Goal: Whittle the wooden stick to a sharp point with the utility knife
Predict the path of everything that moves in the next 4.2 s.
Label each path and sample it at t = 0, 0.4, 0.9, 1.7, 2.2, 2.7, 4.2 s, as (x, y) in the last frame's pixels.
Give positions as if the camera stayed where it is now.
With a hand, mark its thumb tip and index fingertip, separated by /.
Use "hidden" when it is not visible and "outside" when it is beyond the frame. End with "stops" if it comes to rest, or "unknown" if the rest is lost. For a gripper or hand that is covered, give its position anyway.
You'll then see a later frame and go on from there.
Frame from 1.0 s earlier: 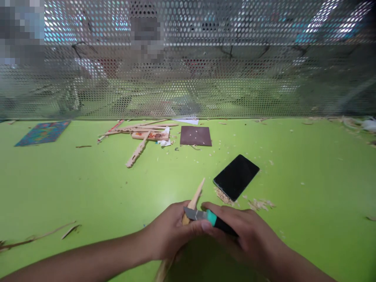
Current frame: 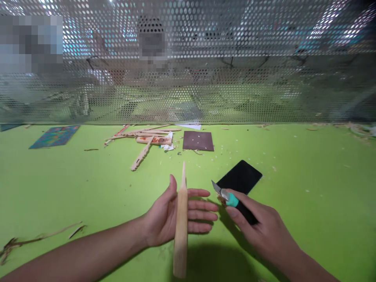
tapered wooden stick: (182, 215) (184, 222) (186, 228) (189, 224) (188, 228) (188, 226) (190, 220)
black and teal utility knife: (234, 202) (222, 210) (213, 222) (221, 213) (215, 225) (219, 222) (216, 213)
left hand: (179, 177)/(208, 200) (212, 220)/(202, 220) (210, 219)/(205, 224) (210, 219)/(206, 220) (210, 223)/(203, 226) (210, 220)/(206, 228) (209, 207)/(209, 214)
right hand: (228, 207)/(220, 194) (220, 216)/(209, 204) (214, 231)/(198, 209) (223, 221)/(210, 200) (216, 235)/(205, 209) (221, 229)/(211, 201) (214, 218)/(202, 207)

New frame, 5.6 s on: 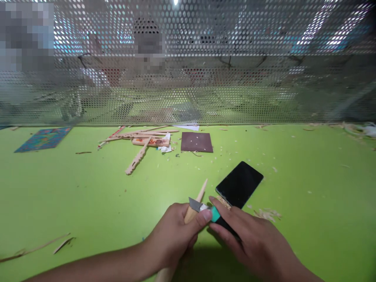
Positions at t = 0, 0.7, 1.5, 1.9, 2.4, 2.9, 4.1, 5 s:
black and teal utility knife: (216, 215) (216, 216) (219, 220) (221, 211) (222, 208) (217, 223) (218, 210) (226, 200)
left hand: (212, 212)/(196, 232) (212, 213)/(210, 221) (219, 228)/(216, 220) (214, 217)/(211, 222) (213, 216)/(210, 222) (218, 227)/(210, 226) (210, 212)/(206, 220) (200, 203)/(205, 222)
right hand: (218, 224)/(210, 201) (215, 225)/(205, 206) (219, 227)/(208, 206) (223, 223)/(214, 197) (222, 216)/(212, 196) (217, 229)/(205, 208) (219, 221)/(213, 196) (225, 210)/(218, 189)

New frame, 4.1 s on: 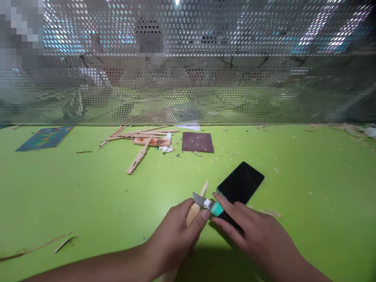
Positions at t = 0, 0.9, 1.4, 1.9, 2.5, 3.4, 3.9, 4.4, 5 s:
black and teal utility knife: (219, 210) (227, 200) (226, 204) (219, 222) (216, 217) (218, 222) (225, 205) (218, 223) (224, 207)
left hand: (212, 212)/(206, 220) (201, 203)/(205, 222) (205, 207)/(201, 219) (215, 223)/(207, 224) (211, 210)/(209, 221) (222, 228)/(213, 236) (216, 223)/(203, 233) (219, 228)/(211, 232) (208, 211)/(198, 237)
right hand: (220, 222)/(214, 196) (226, 210)/(219, 190) (226, 212)/(216, 192) (219, 230)/(205, 209) (219, 226)/(209, 203) (216, 231)/(198, 211) (223, 216)/(216, 193) (216, 234)/(202, 210) (224, 215)/(215, 194)

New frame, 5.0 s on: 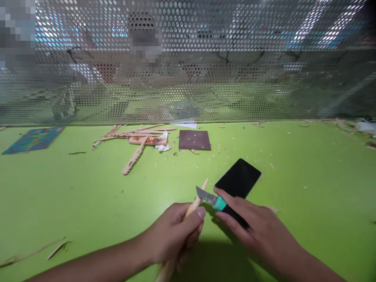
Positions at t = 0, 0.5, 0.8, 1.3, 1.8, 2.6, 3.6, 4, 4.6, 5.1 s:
black and teal utility knife: (222, 204) (216, 218) (216, 211) (215, 215) (220, 200) (224, 199) (220, 209) (215, 217) (222, 203) (221, 206)
left hand: (206, 209)/(196, 236) (215, 225)/(198, 237) (211, 215)/(197, 232) (211, 215)/(204, 228) (208, 209)/(196, 229) (209, 215)/(200, 226) (213, 224)/(203, 230) (211, 220)/(198, 233) (197, 203)/(198, 223) (208, 219)/(200, 213)
right hand: (221, 213)/(212, 191) (216, 227)/(205, 205) (219, 219)/(211, 195) (215, 224)/(205, 203) (218, 210)/(212, 189) (222, 208)/(216, 187) (219, 217)/(208, 198) (212, 226)/(203, 203) (223, 210)/(214, 188) (219, 215)/(209, 194)

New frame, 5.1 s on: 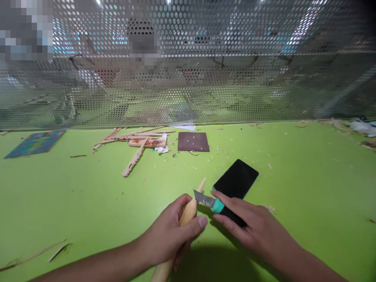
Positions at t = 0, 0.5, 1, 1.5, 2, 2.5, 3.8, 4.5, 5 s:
black and teal utility knife: (220, 207) (214, 221) (220, 209) (214, 220) (222, 206) (216, 220) (218, 213) (218, 209) (215, 220)
left hand: (207, 220)/(200, 214) (213, 228)/(202, 229) (210, 221)/(201, 230) (215, 227)/(205, 234) (215, 226)/(209, 227) (213, 226)/(207, 228) (211, 219)/(200, 232) (211, 220)/(203, 230) (215, 227)/(209, 232)
right hand: (218, 215)/(208, 195) (213, 232)/(203, 206) (218, 218)/(207, 197) (213, 229)/(203, 206) (221, 215)/(211, 193) (215, 231)/(204, 206) (218, 223)/(207, 199) (218, 221)/(210, 195) (215, 231)/(204, 205)

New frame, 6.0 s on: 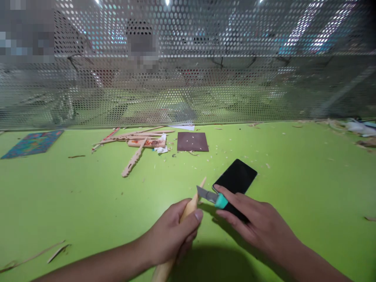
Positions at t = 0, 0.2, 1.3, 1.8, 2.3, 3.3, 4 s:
black and teal utility knife: (223, 202) (223, 202) (221, 206) (212, 218) (209, 219) (210, 216) (219, 203)
left hand: (205, 212)/(202, 222) (207, 217)/(200, 224) (209, 221)/(204, 219) (209, 219)/(201, 222) (209, 217)/(201, 222) (206, 214)/(201, 217) (204, 211)/(199, 218)
right hand: (222, 214)/(214, 189) (223, 212)/(214, 189) (220, 214)/(211, 193) (212, 227)/(197, 208) (209, 228)/(200, 205) (210, 225)/(198, 207) (217, 210)/(209, 190)

